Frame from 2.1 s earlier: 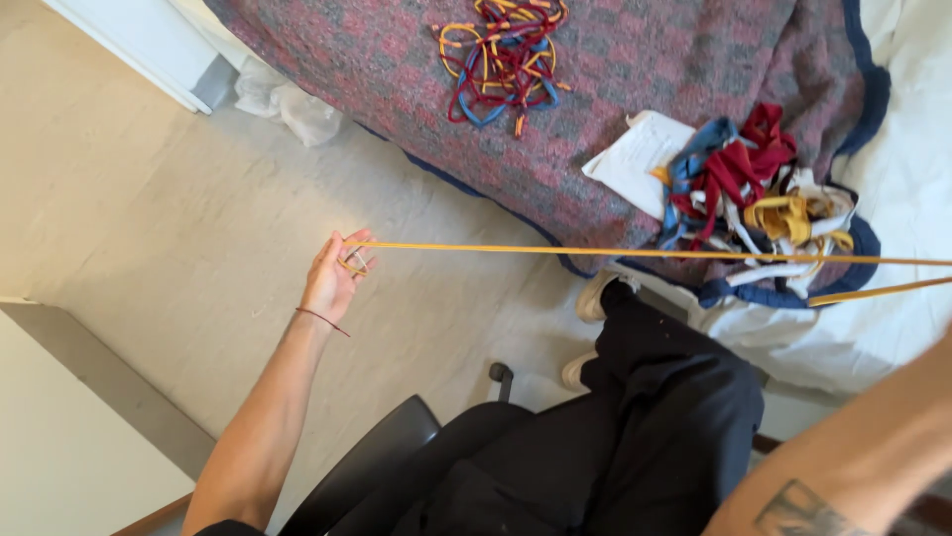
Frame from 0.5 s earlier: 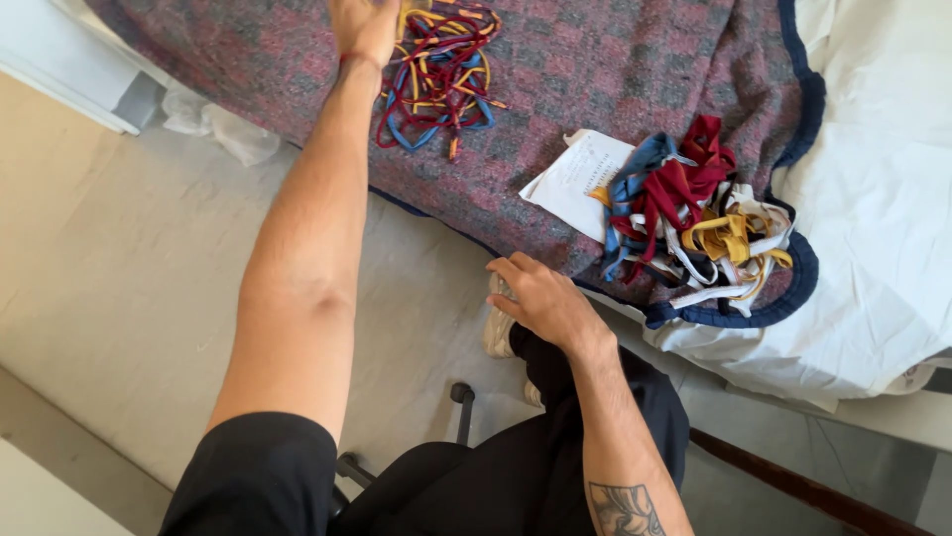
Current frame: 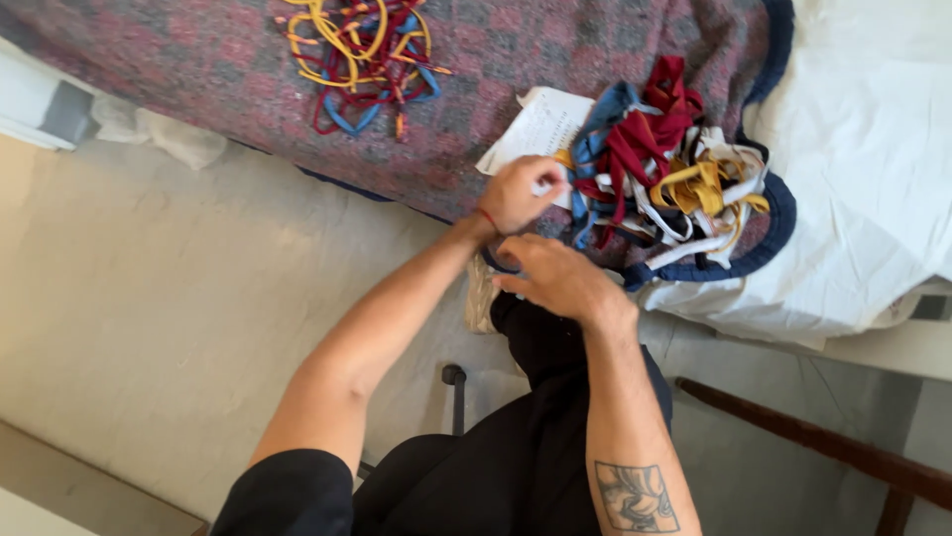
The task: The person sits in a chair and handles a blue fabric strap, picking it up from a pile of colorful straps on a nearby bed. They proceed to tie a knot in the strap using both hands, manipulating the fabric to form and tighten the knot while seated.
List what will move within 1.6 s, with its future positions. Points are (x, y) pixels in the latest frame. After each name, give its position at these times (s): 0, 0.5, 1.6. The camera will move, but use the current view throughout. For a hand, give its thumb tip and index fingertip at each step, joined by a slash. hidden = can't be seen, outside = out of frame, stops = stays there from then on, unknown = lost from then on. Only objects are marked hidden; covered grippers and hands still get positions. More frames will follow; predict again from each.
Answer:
bunch of colorful fabric straps: (662, 167) (669, 147) (681, 154)
left hand: (563, 187)/(561, 183) (604, 192)/(611, 180) (642, 132)/(652, 116)
right hand: (500, 284)/(502, 263) (676, 235)/(701, 188) (733, 164)/(735, 143)

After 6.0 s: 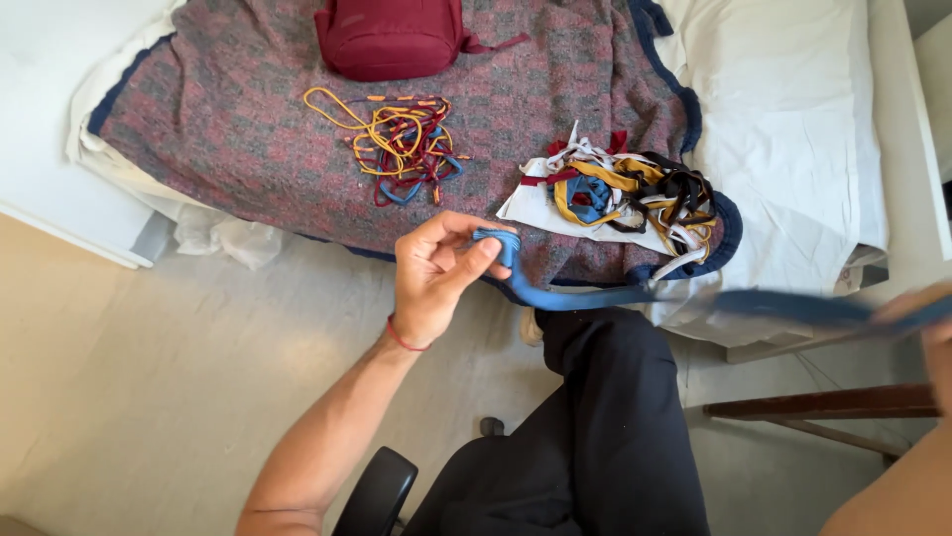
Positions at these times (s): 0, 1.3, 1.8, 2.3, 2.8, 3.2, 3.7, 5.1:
yellow cord: (372, 127) (372, 127) (372, 127) (372, 127) (372, 127) (372, 127) (372, 127) (382, 145)
blue fabric strap: (625, 296) outside outside (575, 478) (551, 419) (519, 384) (486, 326) (479, 333)
left hand: (494, 246)/(497, 232) outside outside (611, 410)/(608, 397) (393, 190)/(390, 190) (367, 184)/(359, 180) (375, 180)/(373, 176) (393, 226)/(400, 219)

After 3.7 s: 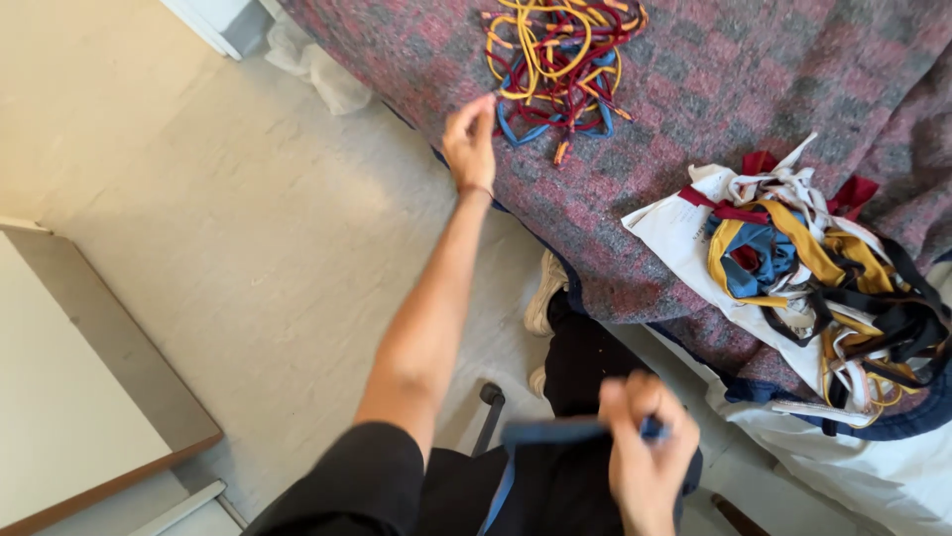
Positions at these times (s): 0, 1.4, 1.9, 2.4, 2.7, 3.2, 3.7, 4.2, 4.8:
yellow cord: (541, 39) (520, 62) (518, 56) (519, 55) (522, 54) (525, 52) (532, 61) (530, 78) (530, 78)
blue fabric strap: (521, 439) (510, 428) (506, 428) (506, 428) (505, 429) (507, 426) (552, 413) (520, 436) outside
small metal safety pin: hidden hidden hidden (468, 249) hidden hidden hidden (488, 300) outside
left hand: (488, 107)/(489, 98) (463, 256)/(477, 248) (458, 255)/(469, 247) (448, 244)/(461, 235) (470, 256)/(475, 247) (465, 263)/(486, 257) (454, 257)/(462, 246) (475, 310)/(483, 290) outside
right hand: (605, 393)/(634, 435) (492, 254)/(491, 246) (487, 255)/(485, 252) (494, 249)/(485, 240) (492, 254)/(490, 240) (499, 249)/(500, 240) (573, 214)/(555, 191) (578, 239)/(572, 201) outside

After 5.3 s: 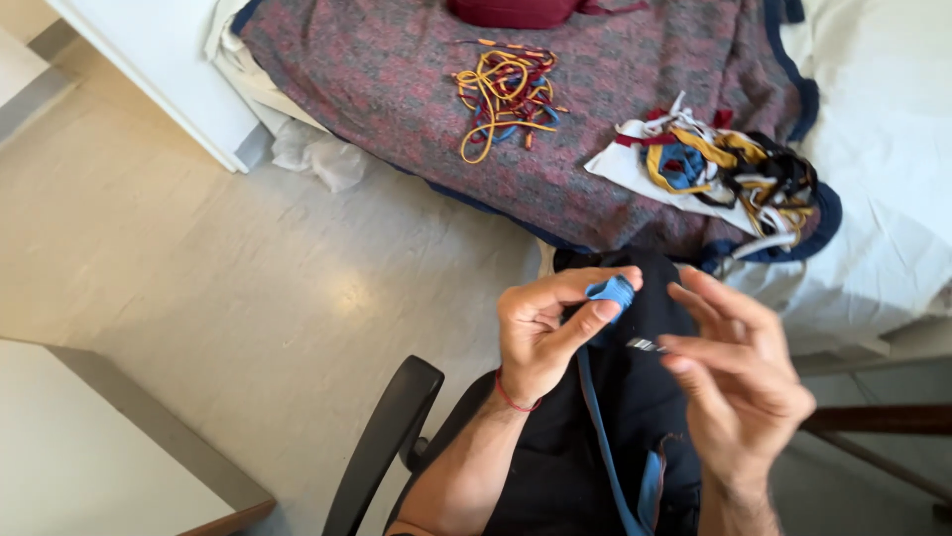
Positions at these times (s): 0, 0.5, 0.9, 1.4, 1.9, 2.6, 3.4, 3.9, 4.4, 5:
blue fabric strap: (604, 439) outside outside outside outside outside outside stops
small metal safety pin: (646, 345) (699, 433) (716, 507) outside outside outside outside outside stops
left hand: (614, 306)/(615, 304) (663, 436)/(668, 420) (695, 485)/(705, 474) (730, 530)/(741, 519) outside outside outside outside outside outside
right hand: (668, 356)/(669, 342) (672, 447)/(705, 452) (702, 491)/(759, 516) (728, 529)/outside outside outside outside (762, 533)/outside (753, 527)/(784, 531) (764, 533)/(800, 526)

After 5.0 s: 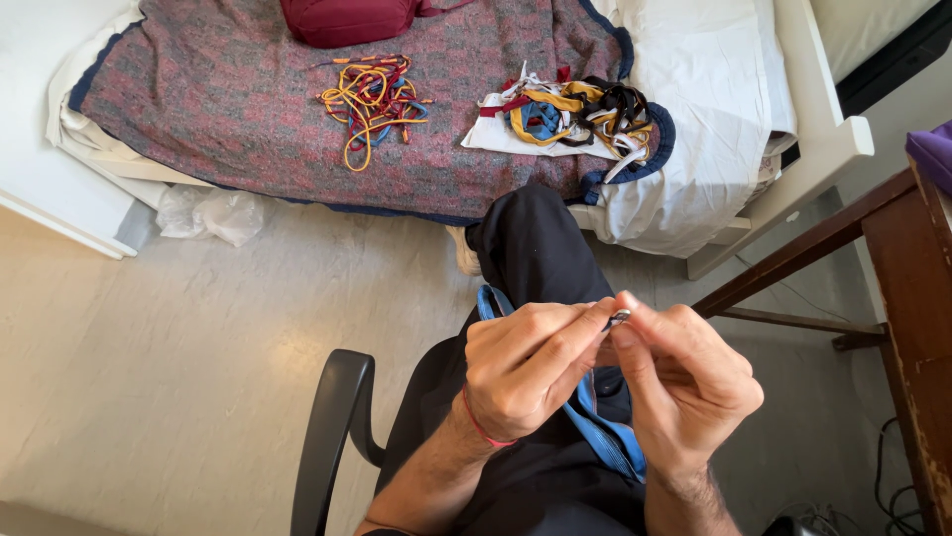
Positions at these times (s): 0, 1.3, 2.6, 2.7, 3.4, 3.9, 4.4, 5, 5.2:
left hand: (603, 327)/(608, 305) (608, 354)/(606, 333) (603, 334)/(605, 323) (601, 332)/(600, 319) (601, 350)/(573, 326) (599, 361)/(575, 341) (600, 365)/(574, 343) (603, 357)/(605, 349) (610, 366)/(612, 350)
right hand: (617, 325)/(633, 303) (635, 332)/(663, 315) (627, 320)/(648, 318) (609, 322)/(625, 318) (606, 356)/(619, 325) (659, 364)/(670, 352) (620, 375)/(629, 357) (657, 368)/(660, 353) (634, 377)/(631, 346)

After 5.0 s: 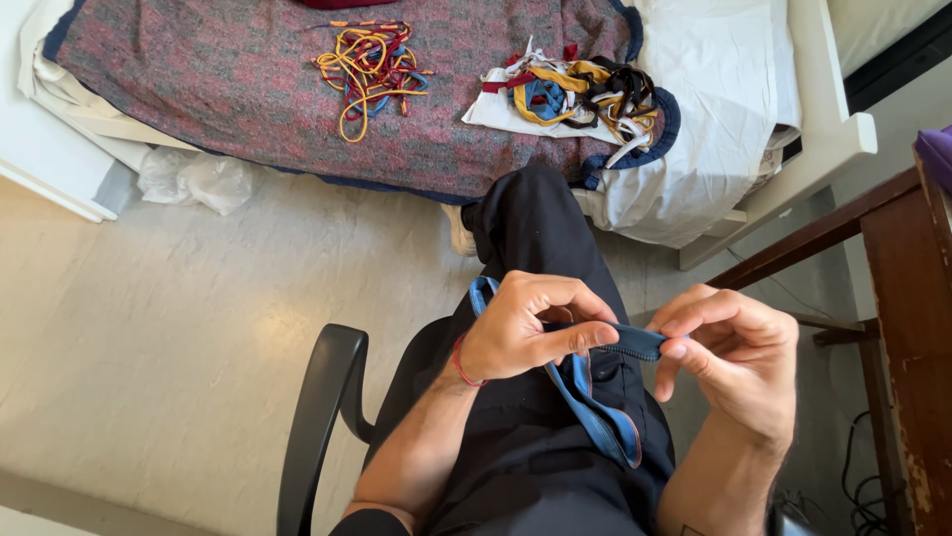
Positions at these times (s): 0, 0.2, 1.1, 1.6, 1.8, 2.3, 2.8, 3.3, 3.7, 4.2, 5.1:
blue fabric strap: (589, 408) (590, 406) (587, 401) (586, 401) (586, 403) (586, 404) (586, 403) (588, 402) (588, 400) (589, 395) (625, 389)
left hand: (613, 339)/(613, 331) (617, 348)/(620, 332) (612, 331)/(616, 319) (601, 320)/(598, 298) (606, 334)/(609, 315) (606, 334)/(601, 320) (593, 335)/(592, 321) (600, 332)/(597, 318) (610, 347)/(612, 318) (579, 283)/(590, 275) (645, 384)/(647, 374)
right hand: (666, 352)/(670, 336) (640, 360)/(639, 329) (644, 334)/(640, 325) (656, 324)/(652, 318) (650, 337)/(643, 325) (626, 353)/(626, 309) (677, 339)/(687, 331) (638, 343)/(641, 325) (651, 363)/(657, 321) (645, 297)/(642, 291) (678, 404)/(674, 395)

